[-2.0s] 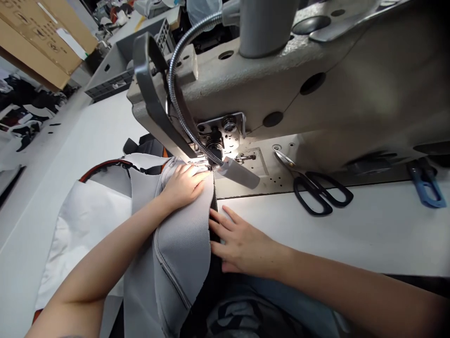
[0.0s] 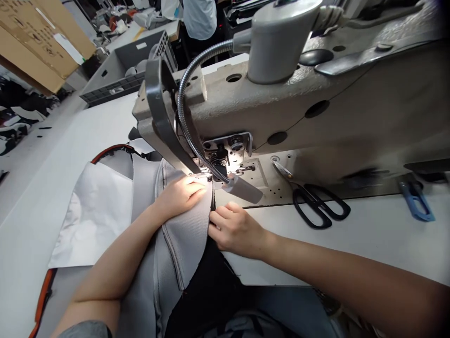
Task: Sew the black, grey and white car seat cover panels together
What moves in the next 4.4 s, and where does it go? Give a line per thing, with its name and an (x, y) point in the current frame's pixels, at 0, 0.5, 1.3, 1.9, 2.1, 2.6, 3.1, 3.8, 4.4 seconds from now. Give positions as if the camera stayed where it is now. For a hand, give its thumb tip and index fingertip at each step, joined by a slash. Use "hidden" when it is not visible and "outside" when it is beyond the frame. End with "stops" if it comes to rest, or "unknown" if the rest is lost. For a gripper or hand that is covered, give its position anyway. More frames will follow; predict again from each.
black, grey and white car seat cover: (148, 246) (151, 266) (150, 268) (150, 259) (149, 246) (151, 235) (150, 252) stops
left hand: (203, 193)/(204, 195) (197, 253)/(206, 212) (198, 243)/(208, 212) (198, 239)/(209, 212) (197, 225)/(208, 201) (194, 218)/(205, 198) (190, 217)/(205, 198) (203, 198)/(209, 196) (210, 196)/(211, 194)
right hand: (213, 228)/(220, 233) (243, 294)/(217, 304) (225, 258)/(218, 239) (224, 250)/(217, 250) (224, 236)/(213, 236) (232, 234)/(209, 230) (223, 239)/(209, 235) (235, 213)/(214, 213) (233, 218)/(211, 214)

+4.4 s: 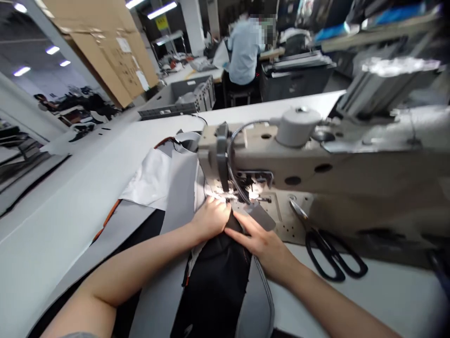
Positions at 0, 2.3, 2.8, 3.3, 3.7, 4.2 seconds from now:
black, grey and white car seat cover: (169, 249) (173, 221) (168, 241) (158, 230) (168, 208) (162, 224)
right hand: (244, 240)/(225, 229) (236, 233)/(226, 226) (233, 254)/(223, 232) (214, 256)/(207, 254) (203, 247)/(198, 244) (231, 251)/(215, 241)

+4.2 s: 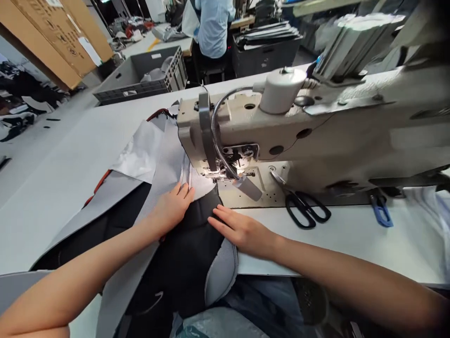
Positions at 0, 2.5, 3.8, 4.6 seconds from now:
black, grey and white car seat cover: (151, 216) (158, 212) stops
left hand: (180, 202)/(193, 189) (202, 195)/(213, 190) stops
right hand: (225, 226)/(208, 220) (218, 217)/(220, 219) (226, 210)/(215, 203) (233, 208)/(225, 203)

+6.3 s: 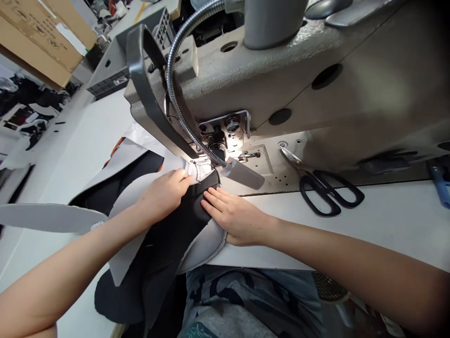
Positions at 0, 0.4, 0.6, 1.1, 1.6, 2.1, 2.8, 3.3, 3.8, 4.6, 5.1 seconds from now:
black, grey and white car seat cover: (148, 207) (144, 205) (146, 205) (150, 198) (143, 188) (143, 188) (147, 191) (147, 186) (147, 191) (137, 189) (145, 190)
left hand: (176, 185)/(190, 180) (204, 198)/(209, 183) (209, 192)/(214, 189) (204, 174)/(195, 184) (198, 172)/(203, 178) (197, 174)/(195, 182) (205, 175)/(194, 182) (189, 189)/(204, 185) (203, 186)/(207, 187) unknown
right hand: (221, 227)/(203, 202) (208, 219)/(203, 201) (208, 212)/(203, 199) (207, 199)/(200, 193) (215, 181)/(208, 180) (213, 180)/(212, 182) (219, 190)/(208, 177) (212, 209)/(211, 188) (213, 203)/(210, 187) (198, 216)/(198, 218) (211, 217)/(204, 211)

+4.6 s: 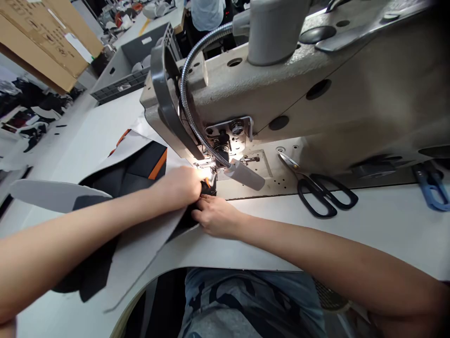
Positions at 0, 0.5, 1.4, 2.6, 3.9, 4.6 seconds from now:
black, grey and white car seat cover: (141, 190) (148, 190) (150, 187) (151, 182) (146, 184) (144, 188)
right hand: (199, 217)/(200, 219) (213, 218)/(206, 211) (210, 229)/(203, 219) (201, 216)/(201, 215) (208, 219)/(207, 217) (219, 207)/(211, 202)

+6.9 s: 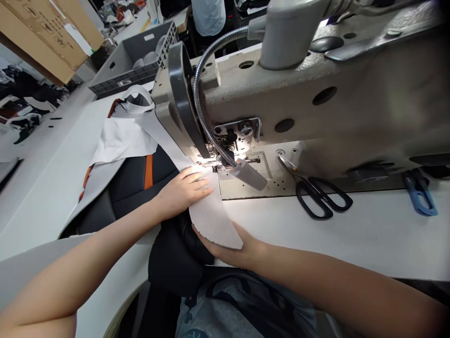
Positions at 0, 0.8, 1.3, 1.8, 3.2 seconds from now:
black, grey and white car seat cover: (144, 192) (147, 185) (148, 177) (147, 171) (138, 156)
left hand: (201, 193)/(210, 191) (197, 211)/(211, 205) (197, 195)/(213, 195) (208, 194)/(213, 197) (208, 166)/(210, 167)
right hand: (206, 218)/(199, 222) (202, 241)/(190, 226) (206, 225)/(195, 213) (204, 225)/(198, 215) (205, 220)/(198, 203)

